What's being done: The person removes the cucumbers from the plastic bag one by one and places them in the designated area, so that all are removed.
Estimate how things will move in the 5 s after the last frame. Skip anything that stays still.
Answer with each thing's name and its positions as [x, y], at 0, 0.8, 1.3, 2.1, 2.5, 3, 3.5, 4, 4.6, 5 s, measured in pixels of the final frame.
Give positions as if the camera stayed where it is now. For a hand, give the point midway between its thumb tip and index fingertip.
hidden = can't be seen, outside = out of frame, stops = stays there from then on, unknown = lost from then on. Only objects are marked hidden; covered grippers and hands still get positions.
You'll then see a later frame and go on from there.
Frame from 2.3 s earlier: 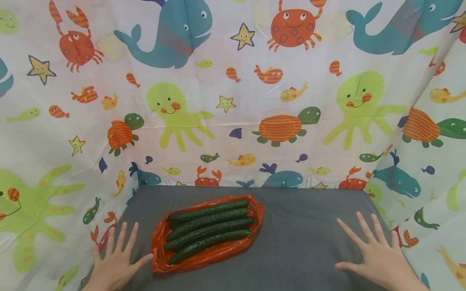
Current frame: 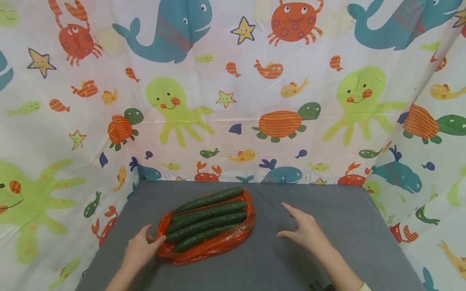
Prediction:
green cucumber: [209, 200] [209, 200] [209, 200] [209, 200] [209, 200] [209, 199] [208, 201] [205, 199] [213, 192] [220, 184]
right hand: [281, 217] [254, 206] [238, 194] [219, 188] [217, 191] [218, 196] [217, 199] [216, 192] [226, 186] [234, 181]

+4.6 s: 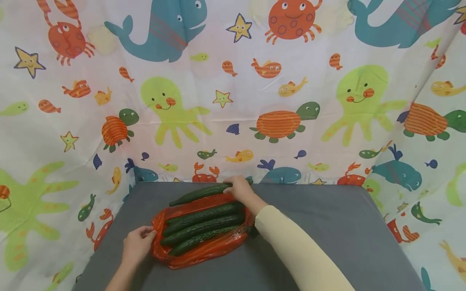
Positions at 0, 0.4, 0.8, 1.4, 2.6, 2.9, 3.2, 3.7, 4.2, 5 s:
green cucumber: [210, 191] [217, 184] [228, 183] [252, 187] [295, 189] [298, 191] [299, 194] [300, 197] stops
right hand: [224, 186] [232, 180] [243, 181] [269, 184] [312, 190] [313, 191] [312, 194] [312, 195] [311, 192] [272, 187]

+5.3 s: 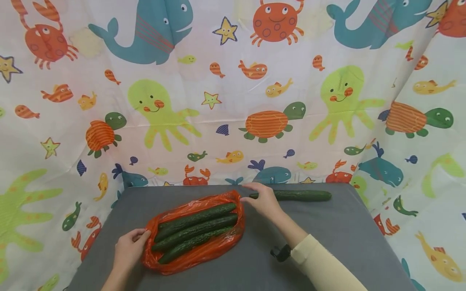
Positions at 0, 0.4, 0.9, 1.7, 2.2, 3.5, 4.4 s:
green cucumber: [195, 217] [195, 217] [196, 217] [195, 214] [201, 208] [256, 196] [291, 200]
right hand: [243, 192] [220, 201] [214, 207] [217, 203] [227, 198] [282, 194] [307, 199]

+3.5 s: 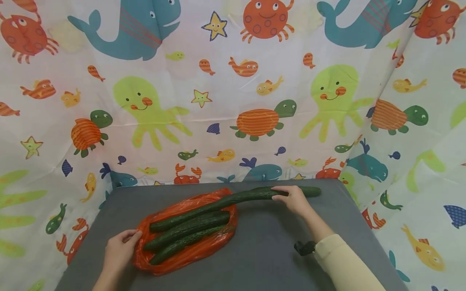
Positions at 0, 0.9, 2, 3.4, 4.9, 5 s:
green cucumber: [248, 195] [282, 198] [284, 199] [280, 200] stops
right hand: [274, 192] [298, 197] [295, 191] [231, 194] [206, 221] [206, 221]

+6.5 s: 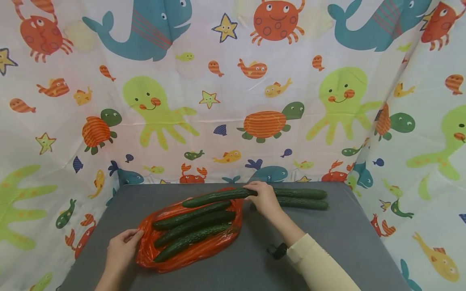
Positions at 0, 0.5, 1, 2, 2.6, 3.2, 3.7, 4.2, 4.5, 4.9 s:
green cucumber: [226, 195] [258, 196] [282, 204] [290, 211] stops
right hand: [245, 192] [275, 195] [298, 203] [304, 210] [303, 211] [298, 209] [276, 200] [243, 203] [222, 206] [216, 216]

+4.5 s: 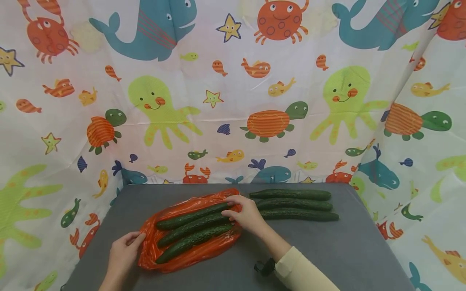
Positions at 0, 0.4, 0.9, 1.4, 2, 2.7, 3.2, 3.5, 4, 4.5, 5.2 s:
green cucumber: [194, 238] [194, 238] [194, 238] [194, 239] [194, 239] [192, 237] [185, 221] [174, 218] [200, 215] [241, 211] [286, 218]
right hand: [225, 205] [219, 216] [225, 228] [222, 229] [213, 231] [211, 228] [205, 215] [198, 211] [221, 210] [260, 210] [299, 217]

